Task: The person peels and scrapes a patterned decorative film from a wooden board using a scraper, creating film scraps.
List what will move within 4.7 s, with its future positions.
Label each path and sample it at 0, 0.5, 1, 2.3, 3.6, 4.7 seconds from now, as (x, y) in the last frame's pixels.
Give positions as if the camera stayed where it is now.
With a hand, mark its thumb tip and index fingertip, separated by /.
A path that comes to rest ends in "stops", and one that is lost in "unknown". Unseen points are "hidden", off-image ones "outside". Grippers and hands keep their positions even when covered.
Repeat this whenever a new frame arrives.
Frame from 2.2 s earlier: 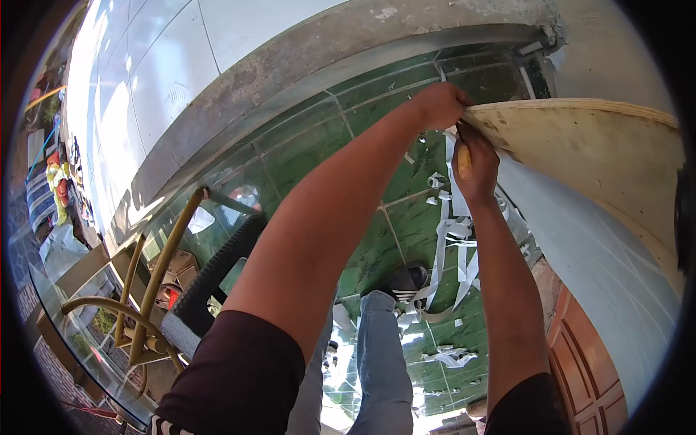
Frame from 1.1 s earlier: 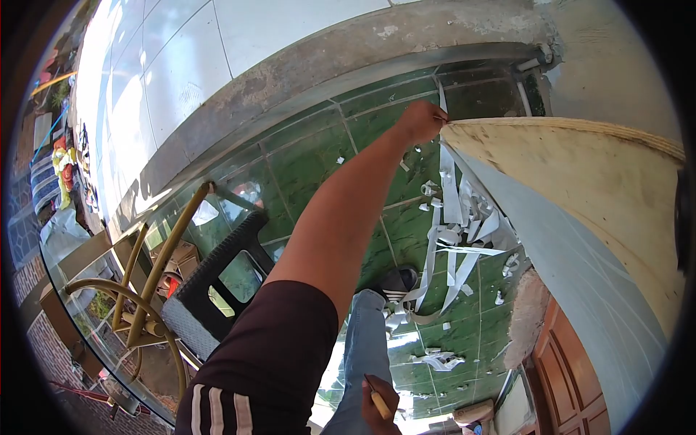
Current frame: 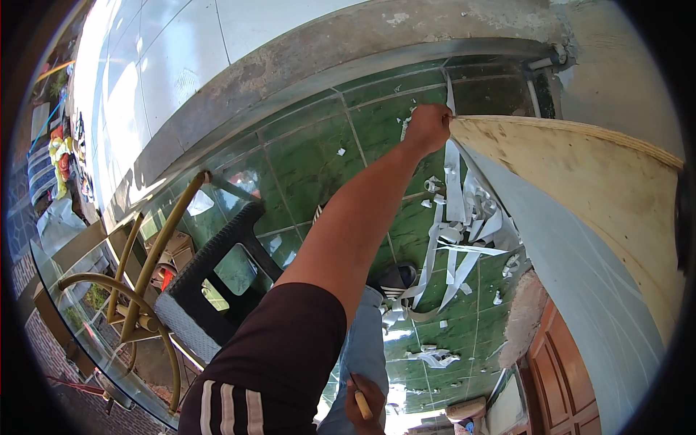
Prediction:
wooden-handled scraper: (361, 401) (362, 400) (363, 401) (365, 400) hidden (617, 402)
left hand: (447, 118)/(450, 118) (449, 122)/(454, 116) (443, 121)/(451, 118) (430, 143)/(430, 111) (422, 140)/(418, 109) (430, 129)/(429, 131)
right hand: (349, 383)/(354, 377) (349, 381)/(354, 376) (349, 382)/(354, 375) (350, 381)/(355, 375) (625, 398)/(626, 397) (632, 369)/(633, 373)

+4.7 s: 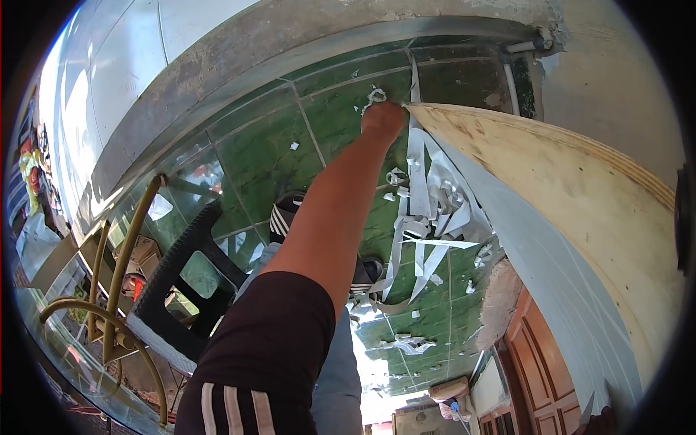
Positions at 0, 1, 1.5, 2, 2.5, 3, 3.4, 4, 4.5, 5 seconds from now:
wooden-handled scraper: (590, 419) outside outside outside outside outside (481, 432) hidden hidden hidden
left hand: (391, 117)/(391, 119) (360, 279)/(351, 275) (450, 398)/(440, 379) outside outside outside unknown
right hand: (608, 388)/(609, 390) (576, 430)/(576, 433) outside outside outside outside outside/(461, 432) unknown

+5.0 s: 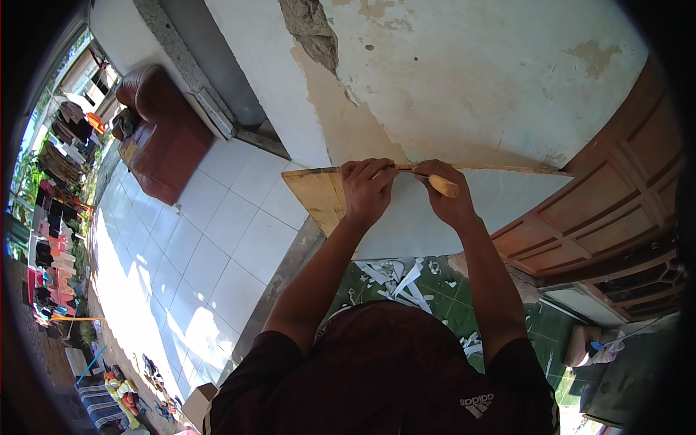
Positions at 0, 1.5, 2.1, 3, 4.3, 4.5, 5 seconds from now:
wooden-handled scraper: (437, 183) (454, 137) (453, 138) (453, 139) (456, 140) (462, 158) (451, 178)
left hand: (390, 176)/(395, 174) (399, 170)/(398, 177) (398, 169)/(399, 172) (404, 176)/(400, 183) (402, 175)/(391, 177) (398, 163)/(391, 149) (401, 172)/(394, 160)
right hand: (421, 180)/(418, 173) (435, 141)/(434, 143) (435, 142)/(434, 142) (435, 144)/(434, 143) (438, 144)/(437, 142) (440, 157)/(435, 150) (431, 172)/(426, 166)

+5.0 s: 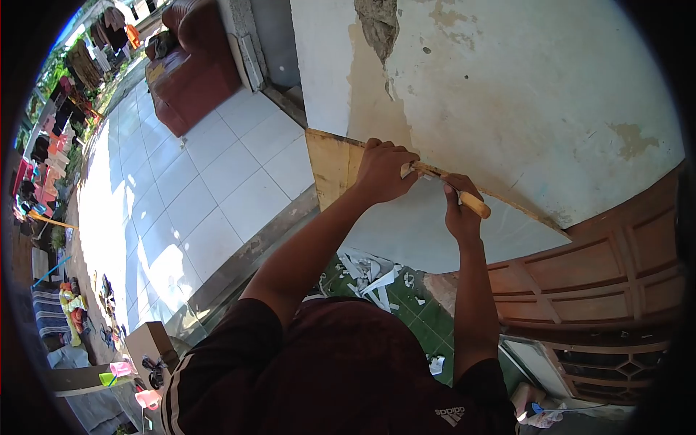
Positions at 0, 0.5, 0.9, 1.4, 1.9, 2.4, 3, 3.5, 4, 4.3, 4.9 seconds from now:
wooden-handled scraper: (463, 197) (465, 198) (460, 201) (455, 201) (516, 162) (509, 162) (505, 158) stops
left hand: (418, 175)/(415, 161) (416, 180)/(415, 164) (417, 180)/(415, 163) (415, 179)/(415, 161) (404, 170)/(398, 159) (410, 166)/(411, 175) (417, 178)/(410, 185) (417, 181)/(409, 190) (422, 172)/(416, 177) (421, 171)/(417, 175) (418, 181)/(411, 185)
right hand: (447, 184)/(444, 178) (445, 185)/(443, 179) (441, 185)/(440, 178) (440, 184)/(438, 178) (496, 153)/(491, 156) (495, 153)/(490, 163) (490, 150)/(488, 160) (490, 152)/(489, 160) (489, 152)/(487, 157) stops

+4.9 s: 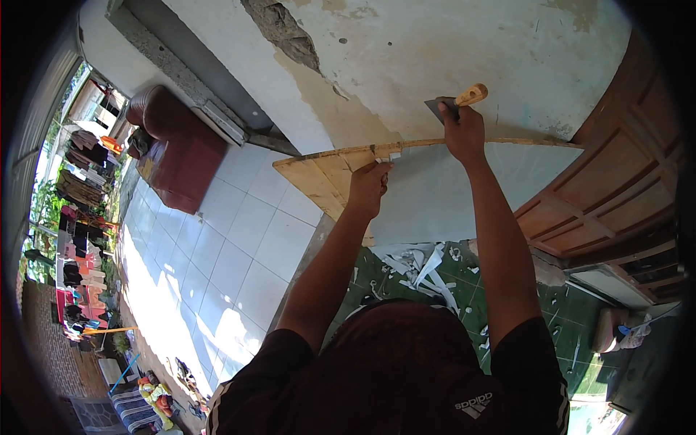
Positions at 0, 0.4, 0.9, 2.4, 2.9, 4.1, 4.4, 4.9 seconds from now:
wooden-handled scraper: (458, 101) (453, 101) (455, 102) (442, 104) (441, 104) (433, 104) stops
long strip of pale decorative film: (391, 158) (393, 159) (392, 163) (386, 169) (395, 166) (388, 186) (389, 194) (389, 206)
left hand: (391, 167)/(387, 173) (395, 160)/(394, 168) (397, 166)/(391, 172) (381, 191)/(372, 186) (393, 160)/(390, 166) (391, 193)/(395, 209) (391, 206)/(396, 219) (391, 225)/(396, 237)
right hand: (441, 105)/(443, 107) (439, 106)/(439, 105) (439, 106)/(440, 104) (432, 110)/(434, 108) (431, 111)/(433, 110) stops

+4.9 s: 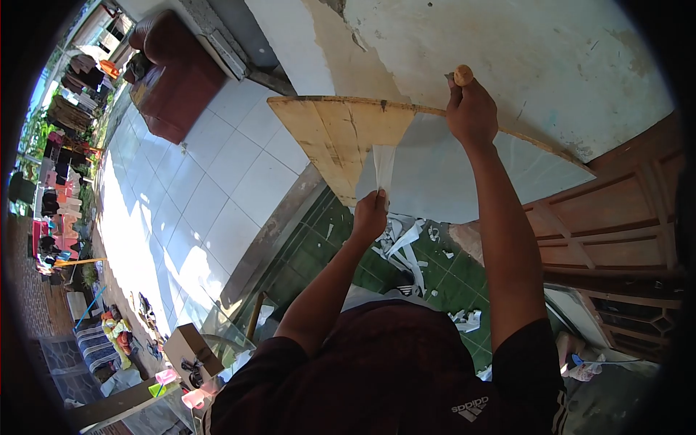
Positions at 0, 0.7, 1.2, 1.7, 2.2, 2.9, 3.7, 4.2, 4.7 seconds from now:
wooden-handled scraper: (460, 76) (460, 75) (461, 74) (460, 73) (461, 72) (462, 72) (462, 73) (464, 60) (466, 70)
long strip of pale decorative film: (384, 170) (379, 179) (377, 186) (375, 191) (373, 198) (369, 206) (363, 218) (353, 296) (343, 250)
left hand: (382, 190)/(384, 205) (376, 209)/(377, 222) (372, 219)/(373, 230) (370, 227)/(370, 240) (368, 238)/(368, 248) (362, 255)/(361, 263) (352, 274)/(350, 281) (328, 322)/(327, 324) (342, 260)/(331, 245)

